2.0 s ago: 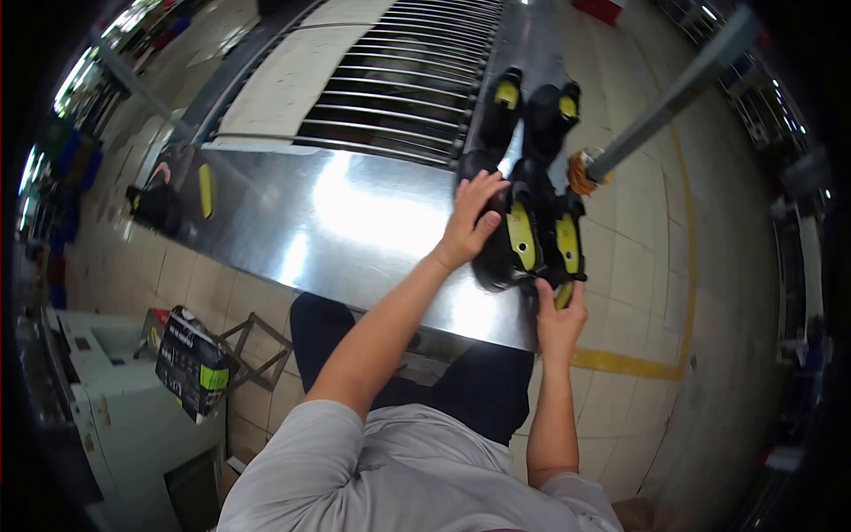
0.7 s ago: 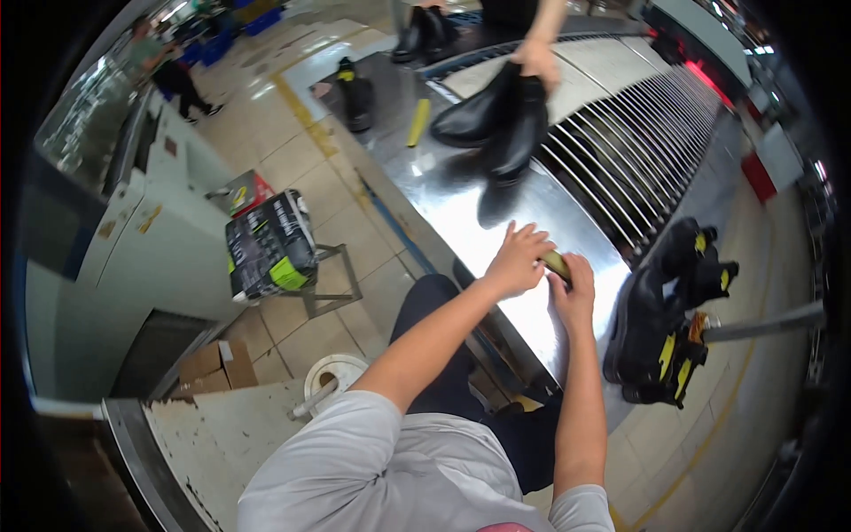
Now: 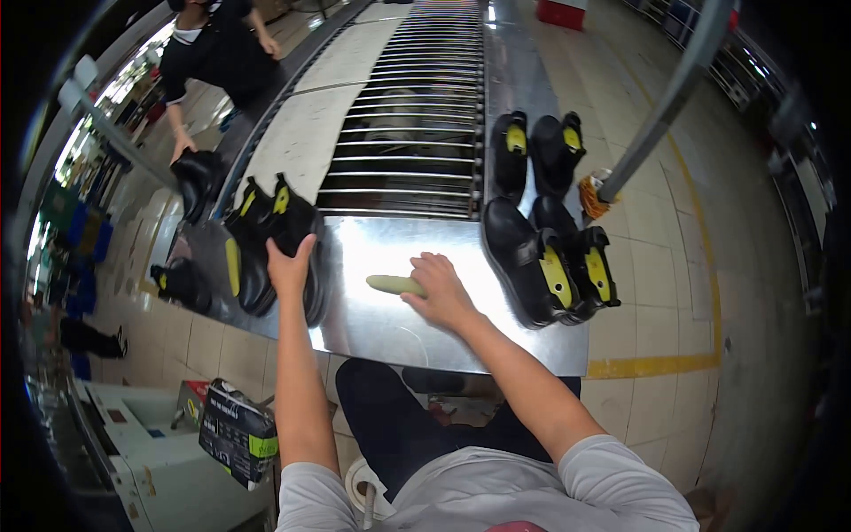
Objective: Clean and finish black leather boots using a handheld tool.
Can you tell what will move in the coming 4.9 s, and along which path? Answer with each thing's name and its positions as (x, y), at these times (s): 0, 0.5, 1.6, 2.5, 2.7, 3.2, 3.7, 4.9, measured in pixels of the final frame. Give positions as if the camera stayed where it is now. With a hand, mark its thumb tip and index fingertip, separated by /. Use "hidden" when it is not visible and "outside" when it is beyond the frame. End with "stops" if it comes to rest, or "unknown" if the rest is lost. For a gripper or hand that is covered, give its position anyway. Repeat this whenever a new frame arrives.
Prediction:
yellow-green flat hand tool: (396, 285) (470, 228) (508, 306) (454, 254) (434, 268) (384, 257) (387, 239) (427, 267)
black leather boot with yellow lining: (298, 246) (397, 282) (434, 280) (396, 278) (378, 281) (335, 291) (329, 281) (329, 281)
black leather boot with yellow lining: (253, 246) (253, 246) (249, 239) (318, 264) (299, 294) (303, 286) (286, 277) (286, 277)
left hand: (307, 236)/(266, 234) (380, 305)/(377, 269) (251, 220)/(217, 221) (258, 230)/(301, 239) (245, 251)/(303, 273) (264, 286)/(289, 283) outside/(220, 530) (353, 446)/(356, 443)
right hand: (405, 295)/(413, 277) (456, 244)/(461, 239) (485, 314)/(483, 298) (432, 270)/(434, 253) (409, 281)/(413, 265) (358, 272)/(366, 259) (375, 264)/(374, 251) (405, 295)/(408, 277)

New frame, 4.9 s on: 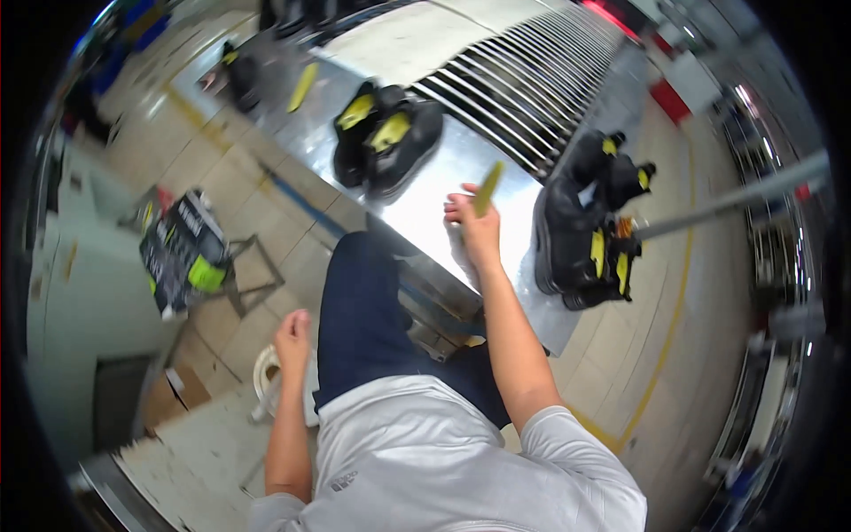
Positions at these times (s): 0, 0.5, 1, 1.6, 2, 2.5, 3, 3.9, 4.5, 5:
yellow-green flat hand tool: (487, 190) (470, 222) (504, 243) (501, 222) (491, 235) (511, 235) (518, 239) (482, 237) (510, 231) (512, 232)
left hand: (304, 319)/(306, 319) (476, 220)/(470, 200) (478, 221)/(477, 220) (470, 225)/(482, 206) (467, 224)/(482, 206) (478, 245)/(485, 205) (479, 245)/(487, 210) (465, 224)/(475, 201) (478, 218)/(482, 200) (475, 216)/(481, 204)
right hand: (456, 199)/(461, 189) (461, 242)/(474, 222) (491, 233)/(490, 218) (491, 220)/(493, 206) (471, 225)/(484, 208) (508, 218)/(500, 199) (512, 221)/(510, 198) (480, 231)/(488, 207) (503, 222)/(510, 211) (502, 222)/(509, 212)

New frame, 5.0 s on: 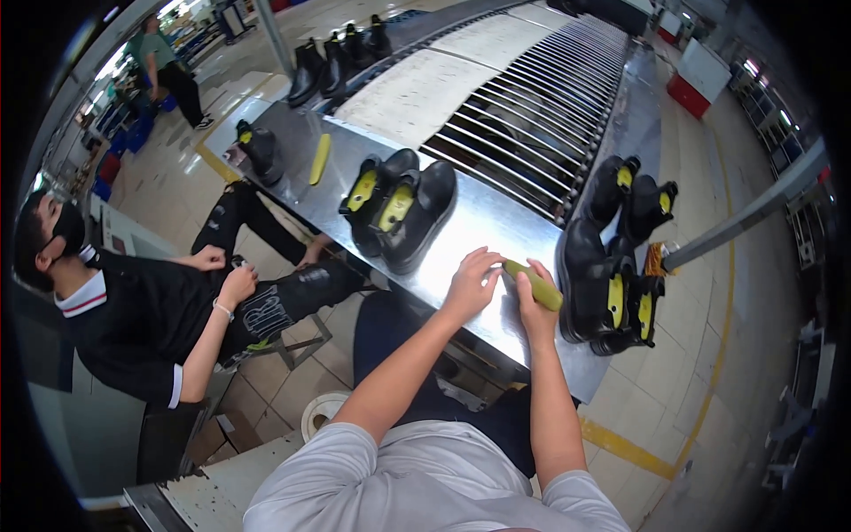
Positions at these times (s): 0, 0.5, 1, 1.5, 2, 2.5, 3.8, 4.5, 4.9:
yellow-green flat hand tool: (533, 285) (522, 287) (530, 287) (527, 294) (531, 293) (530, 297) (530, 296) (529, 297) (512, 313)
left hand: (497, 273)/(501, 259) (495, 272)/(500, 259) (499, 286)/(511, 262) (490, 281)/(507, 263) (497, 277)/(512, 251) (504, 292)/(513, 264) (506, 287)/(518, 250) (502, 290)/(512, 244) (507, 284)/(513, 239)
right hand: (522, 276)/(529, 264) (511, 280)/(519, 265) (518, 280)/(521, 270) (515, 306)/(510, 282) (519, 294)/(518, 279) (517, 297)/(511, 280) (503, 304)/(509, 288) (498, 304)/(504, 287) (488, 308)/(506, 279)

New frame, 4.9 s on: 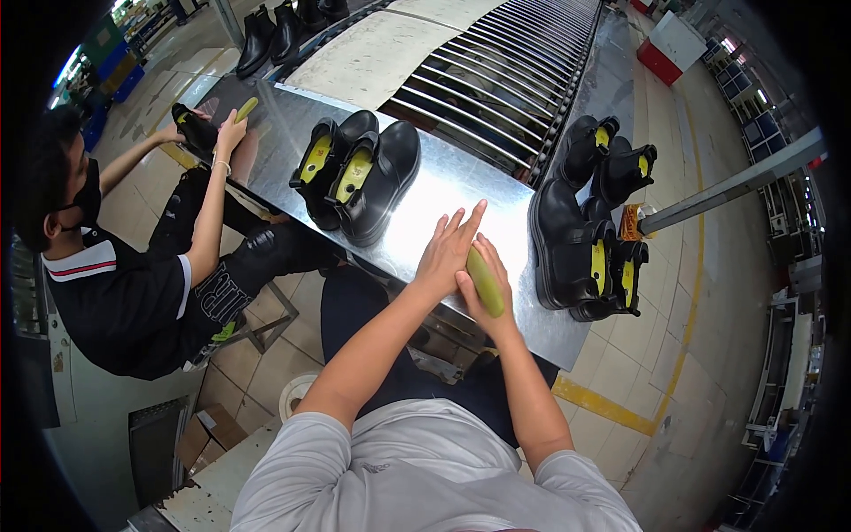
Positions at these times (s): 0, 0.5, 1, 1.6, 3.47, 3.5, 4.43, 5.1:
yellow-green flat hand tool: (484, 281) (459, 250) (444, 182) (416, 243) (464, 306) (468, 314) (421, 223) (412, 240)
left hand: (476, 248)/(481, 201) (474, 236)/(472, 201) (420, 203)/(433, 182) (389, 194)/(427, 179) (473, 336)/(462, 261) (479, 343)/(462, 264) (425, 239)/(411, 216) (490, 466)/(509, 445)
right hand: (458, 276)/(475, 244) (438, 231)/(467, 201) (437, 205)/(446, 180) (409, 200)/(419, 177) (477, 324)/(465, 246) (475, 329)/(458, 255) (471, 307)/(458, 311) (424, 462)/(431, 420)

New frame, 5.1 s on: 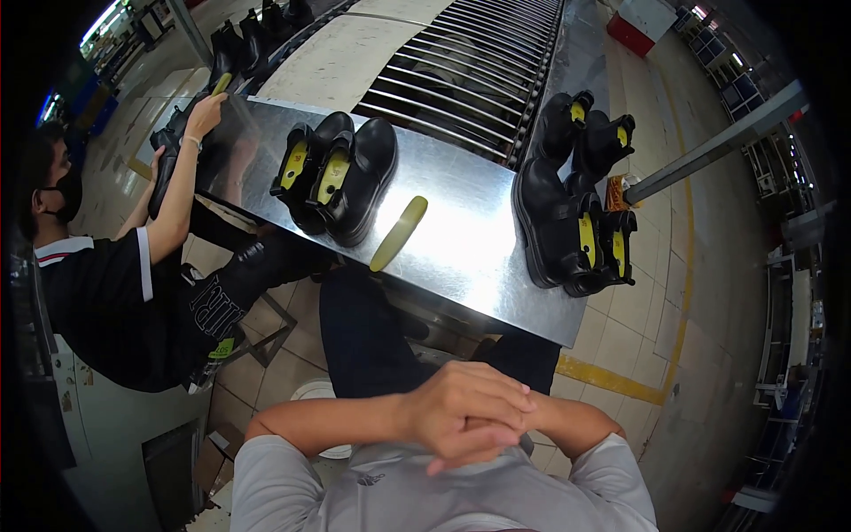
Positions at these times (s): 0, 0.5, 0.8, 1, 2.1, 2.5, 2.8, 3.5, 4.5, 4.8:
left hand: (500, 450)/(517, 427) (505, 462)/(517, 424) (492, 432)/(478, 409) (469, 488)/(457, 460) (500, 399)/(505, 358) (478, 358)/(465, 335) (461, 341)/(443, 292) (429, 254)/(413, 220) (266, 312)/(292, 315) (295, 311)/(313, 310)
right hand: (434, 455)/(436, 411) (436, 448)/(453, 399) (473, 401)/(462, 364) (449, 450)/(426, 410) (441, 390)/(407, 328) (437, 338)/(401, 328) (417, 337)/(409, 305) (473, 314)/(474, 308) (320, 371)/(306, 329) (327, 355)/(316, 318)

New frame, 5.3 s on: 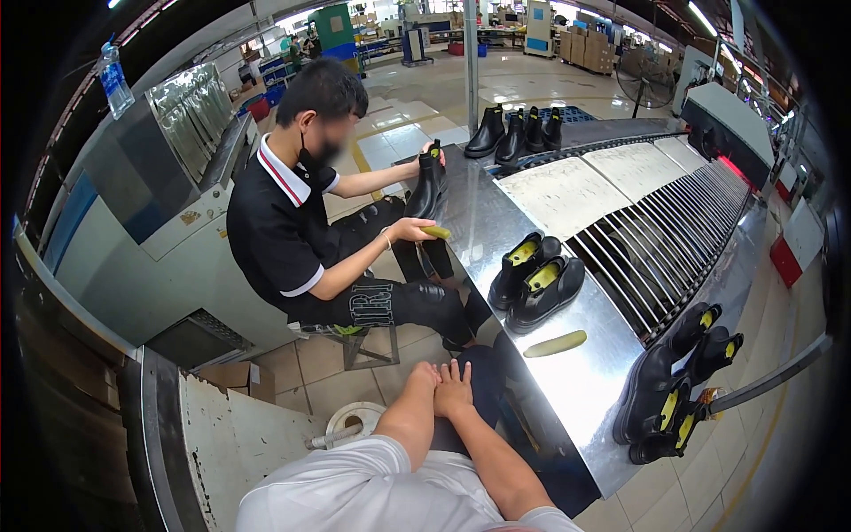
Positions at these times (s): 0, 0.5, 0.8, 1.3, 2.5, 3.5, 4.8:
yellow-green flat hand tool: (555, 343) (555, 343) (555, 343) (555, 343) (555, 343) (587, 380) (590, 377)
black leather boot with yellow lining: (547, 293) (547, 293) (547, 293) (547, 293) (547, 293) (547, 293) (543, 366)
left hand: (412, 355)/(429, 362) (439, 345)/(434, 349) (427, 371)/(432, 368) (445, 382)/(447, 362) (512, 412)/(521, 403) (573, 391)/(580, 375) (516, 401)/(518, 389)
right hand: (425, 396)/(435, 366) (419, 397)/(433, 364) (423, 396)/(434, 360) (434, 401)/(441, 370) (504, 432)/(517, 414) (593, 383)/(600, 373) (575, 367)/(581, 353)

